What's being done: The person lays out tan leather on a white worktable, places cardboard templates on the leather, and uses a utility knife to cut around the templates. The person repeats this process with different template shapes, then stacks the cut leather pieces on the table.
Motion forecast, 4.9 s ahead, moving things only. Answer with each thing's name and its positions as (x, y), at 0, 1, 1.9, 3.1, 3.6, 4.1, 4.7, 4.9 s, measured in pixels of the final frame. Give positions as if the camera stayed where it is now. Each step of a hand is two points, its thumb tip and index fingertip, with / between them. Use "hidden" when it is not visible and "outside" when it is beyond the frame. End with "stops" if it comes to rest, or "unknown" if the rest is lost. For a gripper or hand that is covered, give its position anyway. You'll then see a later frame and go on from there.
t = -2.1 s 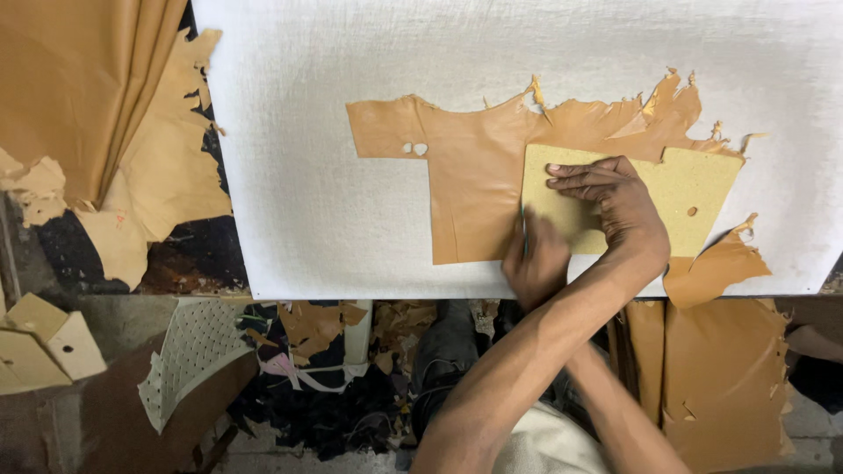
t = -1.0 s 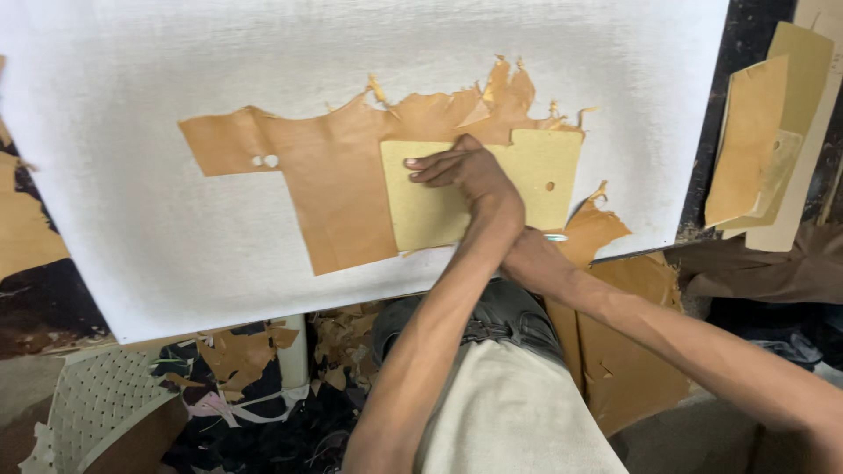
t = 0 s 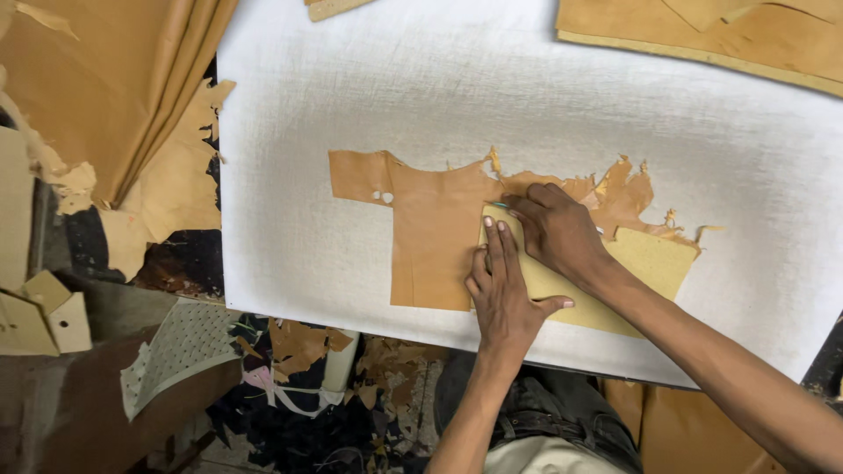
teal utility knife: (502, 207) hidden (702, 332) (632, 245) (739, 281) (779, 309) (842, 443) (801, 405)
large notched yellow cardboard template: (586, 270) (586, 270) (576, 279) (558, 288) (558, 288) (568, 302) (722, 359) (814, 347)
large cut tan leather panel: hidden hidden hidden hidden hidden (530, 242) (530, 242) (552, 244)
left hand: (575, 307)/(501, 230) (575, 299)/(497, 226) (519, 309)/(480, 260) (623, 343)/(618, 290) (625, 335)/(626, 289) (624, 347)/(620, 297) (476, 286)/(459, 268) (496, 258)/(472, 255)
right hand: (526, 222)/(510, 201) (648, 288)/(635, 243) (669, 320)/(674, 318) (656, 275)/(640, 234) (663, 283)/(649, 240) (779, 315)/(778, 297) (814, 409)/(794, 427) (820, 457)/(797, 469)

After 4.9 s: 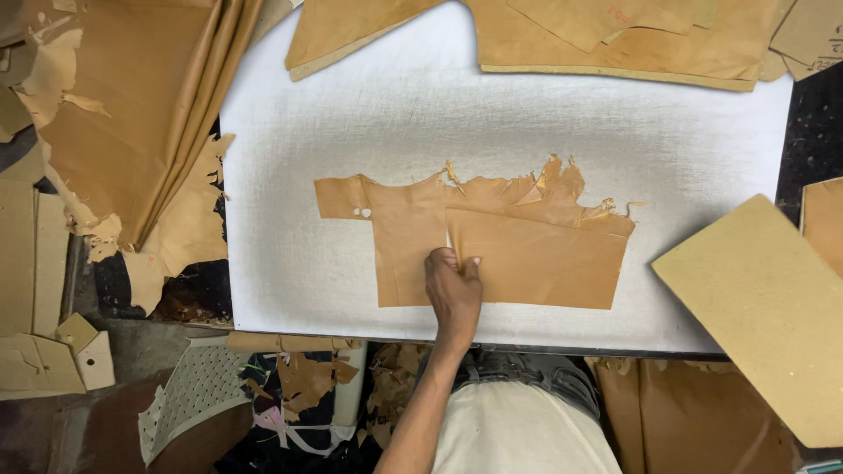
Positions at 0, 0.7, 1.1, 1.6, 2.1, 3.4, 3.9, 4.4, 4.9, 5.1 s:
teal utility knife: (758, 361) (620, 265) (568, 186) (576, 192) (585, 198) (555, 254) (557, 259) hidden hidden hidden
large notched yellow cardboard template: (771, 316) (526, 264) (485, 270) (449, 170) hidden hidden hidden hidden hidden hidden
ragged tan leather remnant with two holes: (424, 224) (424, 224) (409, 214) (532, 190) (432, 216) (447, 222) (446, 210) (445, 230) stops
large cut tan leather panel: (537, 258) (537, 229) (495, 241) (470, 173) (375, 65) stops
left hand: (477, 259)/(457, 258) (449, 257)/(458, 256) (423, 263)/(425, 256) (384, 144)/(391, 132) (397, 185)/(390, 163) (423, 284)/(419, 280) (480, 269)/(466, 229) (446, 289)/(422, 274) (464, 301)/(455, 285) (484, 290)/(480, 270)
right hand: (799, 417)/(784, 433) (591, 266)/(625, 277) (528, 213)/(552, 210) (538, 210)/(576, 200) (548, 210)/(571, 213) (530, 263)/(540, 271) (541, 253)/(556, 247) (707, 126)/(690, 137) (674, 161)/(666, 163) (727, 215)/(722, 211)

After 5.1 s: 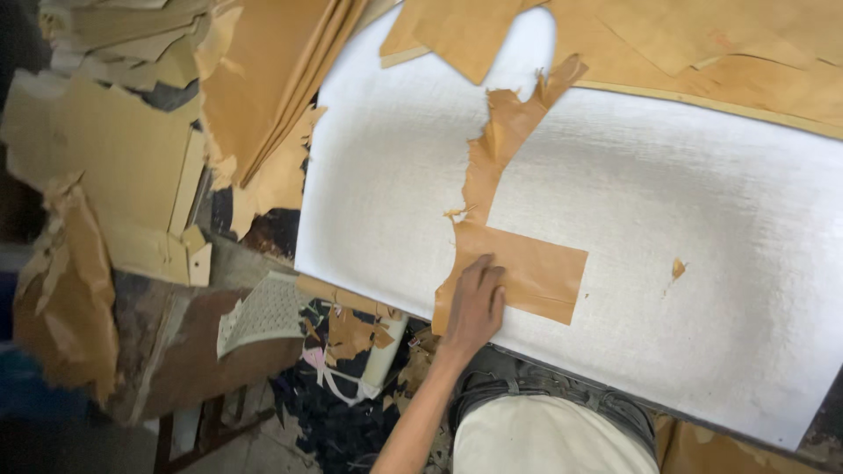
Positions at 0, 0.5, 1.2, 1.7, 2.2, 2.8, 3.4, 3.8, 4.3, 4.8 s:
teal utility knife: hidden (603, 302) (577, 337) (583, 343) (515, 261) (602, 283) (503, 333) (476, 261) (458, 325) (536, 335)
small cardboard template with handwriting: hidden (527, 272) (512, 278) (511, 279) (518, 283) stops
left hand: (494, 291)/(495, 271) (448, 292)/(448, 258) (456, 295)/(463, 272) (455, 293)/(464, 275) (489, 320)/(493, 273) (504, 328)/(507, 276) (493, 263)/(554, 261) (507, 270)/(567, 276) (521, 268)/(568, 280) (529, 262)/(577, 267)
right hand: (792, 287)/(787, 282) (583, 286)/(592, 277) (554, 324)/(560, 326) (555, 328)/(564, 329) (526, 278)/(523, 246) (552, 283)/(535, 251) (501, 335)/(505, 312) (468, 276)/(477, 261) (451, 339)/(458, 323) (492, 335)/(478, 294)

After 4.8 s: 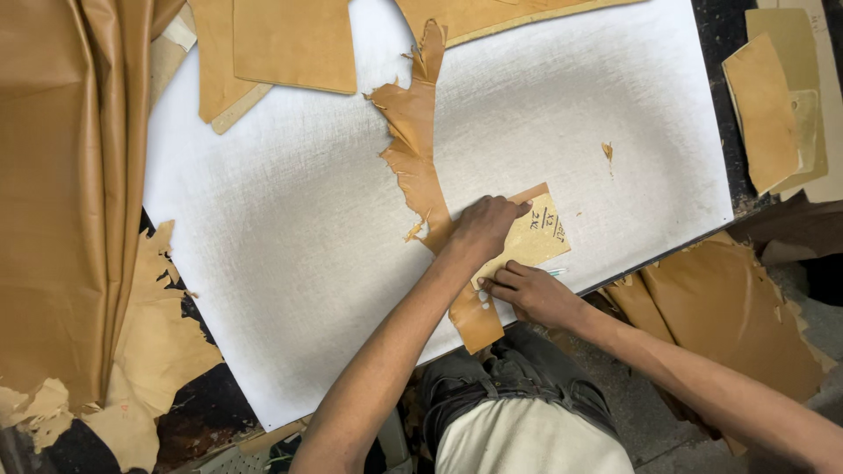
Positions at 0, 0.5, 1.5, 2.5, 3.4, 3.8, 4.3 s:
teal utility knife: (551, 273) (702, 194) outside outside (604, 283) outside (703, 223)
ragged tan leather remnant with two holes: (432, 211) (432, 211) (432, 211) (465, 158) hidden hidden hidden
small cardboard template with handwriting: (524, 240) (526, 225) (687, 167) hidden hidden hidden hidden
small cut tan leather rectangle: hidden hidden (646, 168) outside stops
left hand: (492, 226)/(530, 202) (498, 221)/(530, 190) (657, 190)/(671, 176) (537, 167)/(519, 140) (442, 293)/(438, 277) (648, 265)/(642, 220) (623, 266)/(638, 226)
right hand: (516, 304)/(482, 282) (625, 234)/(593, 219) (721, 167)/(706, 158) outside (533, 300)/(525, 296) (690, 205)/(673, 206) (641, 230)/(648, 259)

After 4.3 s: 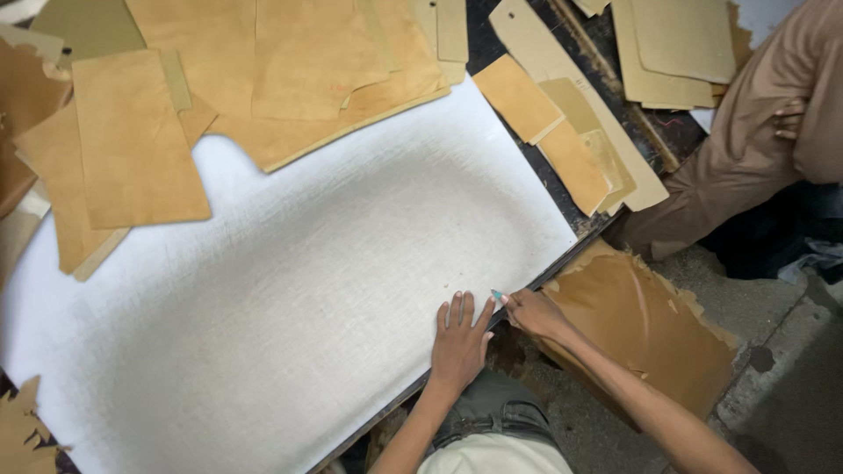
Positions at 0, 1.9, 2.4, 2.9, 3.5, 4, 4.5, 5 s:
teal utility knife: (499, 298) hidden hidden hidden (475, 106) (475, 106) (475, 106) hidden
large tan leather hide: outside outside outside outside (299, 451) (308, 309) (352, 284) (356, 268)
left hand: (491, 336)/(489, 298) outside outside outside outside (42, 405)/(49, 373) (127, 453)/(129, 458) (88, 447)/(106, 431)
right hand: (503, 297)/(519, 320) (420, 162)/(414, 139) unknown

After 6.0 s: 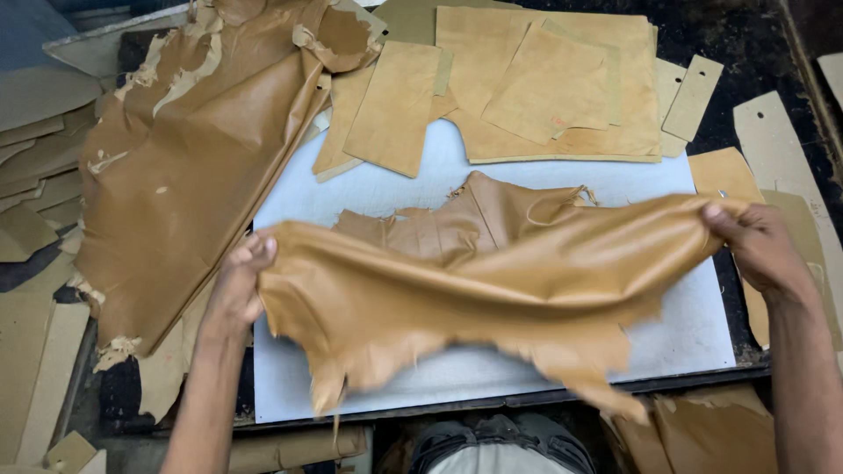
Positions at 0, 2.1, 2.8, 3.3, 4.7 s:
large tan leather hide: (494, 283) (494, 321) (467, 318) (462, 304) (517, 303)
left hand: (271, 242)/(286, 229) (315, 403)/(312, 407) (315, 412)/(313, 411) (349, 390)/(335, 371) (404, 269)/(394, 240)

